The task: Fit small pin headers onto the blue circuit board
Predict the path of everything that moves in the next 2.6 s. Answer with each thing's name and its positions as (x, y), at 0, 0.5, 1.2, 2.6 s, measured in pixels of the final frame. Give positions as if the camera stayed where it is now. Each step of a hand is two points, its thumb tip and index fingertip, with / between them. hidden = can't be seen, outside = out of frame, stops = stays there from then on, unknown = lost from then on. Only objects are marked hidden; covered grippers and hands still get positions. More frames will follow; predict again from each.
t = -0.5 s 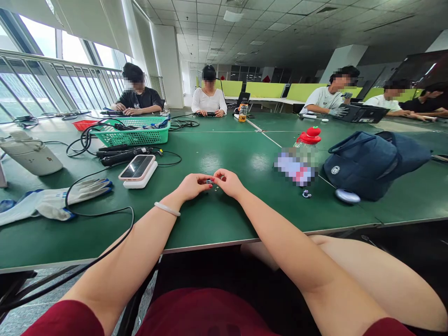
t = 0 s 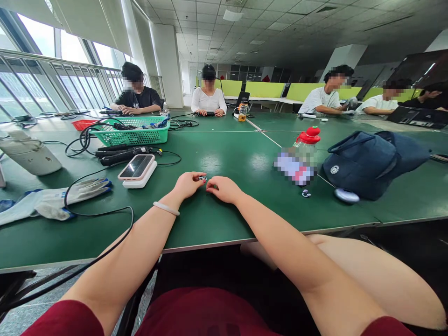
left hand: (206, 180)/(206, 175) (209, 182)/(210, 176) (211, 184)/(211, 177) (211, 187)/(215, 180)
right hand: (207, 189)/(208, 191) (212, 182)/(210, 180) (212, 185)/(211, 176) (210, 189)/(212, 176)

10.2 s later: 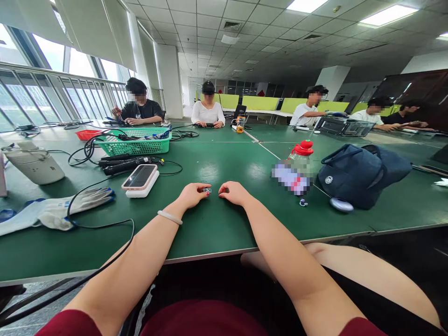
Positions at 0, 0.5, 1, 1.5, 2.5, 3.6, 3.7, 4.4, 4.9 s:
small blue circuit board: (207, 190) (208, 190) (209, 190) (209, 190) (209, 188) hidden hidden (173, 181) (207, 186)
left hand: (209, 194)/(211, 186) (210, 194)/(210, 187) (211, 195)/(211, 187) (212, 194)/(214, 187) (213, 190)/(214, 184) (171, 186)/(172, 183) (171, 187)/(172, 184) (176, 181)/(177, 180) (212, 187)/(213, 184)
right hand: (220, 195)/(220, 194) (222, 195)/(222, 197) (217, 185)/(216, 187) (212, 189)/(211, 191) (210, 191)/(212, 190) (214, 187)/(216, 192) (214, 187)/(215, 191) (215, 188)/(213, 186) (213, 197)/(212, 192)

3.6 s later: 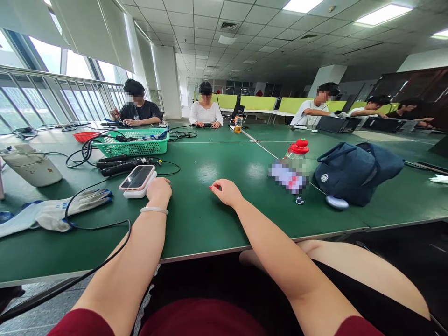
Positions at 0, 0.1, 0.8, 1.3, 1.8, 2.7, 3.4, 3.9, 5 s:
small blue circuit board: hidden hidden (170, 181) (204, 186) (198, 186) (206, 187) stops
left hand: (169, 187)/(170, 183) (169, 187)/(170, 184) (173, 181)/(175, 180) (208, 187)/(210, 184) (199, 187)/(203, 185) (208, 192)/(210, 184) (209, 193)/(210, 186) stops
right hand: (210, 187)/(213, 191) (211, 187)/(212, 191) (212, 188)/(210, 185) (210, 196)/(209, 191) (208, 198)/(209, 198) (210, 189)/(210, 185) stops

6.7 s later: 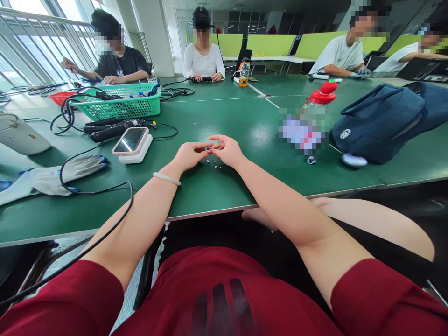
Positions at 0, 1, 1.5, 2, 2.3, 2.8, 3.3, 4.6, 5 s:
left hand: (210, 154)/(213, 146) (206, 154)/(208, 149) (211, 159)/(208, 151) (204, 155)/(200, 149) (205, 157)/(200, 150) (211, 160)/(206, 153) (202, 151)/(197, 147) (210, 150)/(204, 148) (208, 144)/(202, 145)
right hand: (210, 151)/(207, 139) (213, 158)/(214, 160) (212, 149)/(211, 153) (208, 160)/(210, 159) (210, 158)/(211, 160) (213, 151)/(209, 154) (203, 163)/(199, 161) (213, 146)/(205, 143) (210, 145)/(205, 139)

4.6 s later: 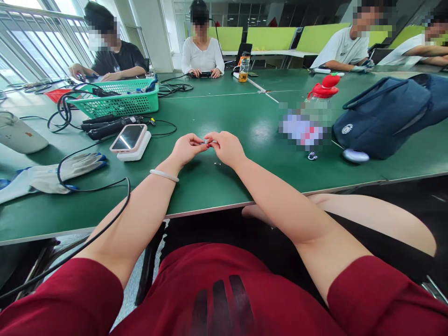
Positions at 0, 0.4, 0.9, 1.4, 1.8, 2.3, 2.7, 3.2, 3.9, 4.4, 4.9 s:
small blue circuit board: (206, 141) (207, 139) (203, 142) (204, 143) (204, 145) (205, 146) (207, 148) (207, 151) (207, 147) (208, 147) hidden
small pin header: (220, 164) (220, 164) (216, 160) (212, 156) (216, 153) (216, 156) (213, 146) hidden hidden hidden hidden
left hand: (209, 147)/(203, 144) (207, 141)/(201, 142) (209, 144)/(200, 142) (210, 146)/(202, 144) (210, 148)/(203, 145) (210, 149)/(203, 145) (210, 154)/(204, 147) (211, 157)/(205, 149) (209, 151)/(206, 146) (210, 152)/(213, 147) (164, 147)/(165, 145)
right hand: (212, 143)/(203, 139) (209, 142)/(204, 135) (214, 165)/(212, 162) (215, 154)/(211, 157) (218, 151)/(215, 154) (217, 156)/(217, 157) (213, 145)/(213, 147) (209, 148)/(208, 151) (207, 149)/(209, 149) (204, 153)/(211, 154) (208, 144)/(214, 151)

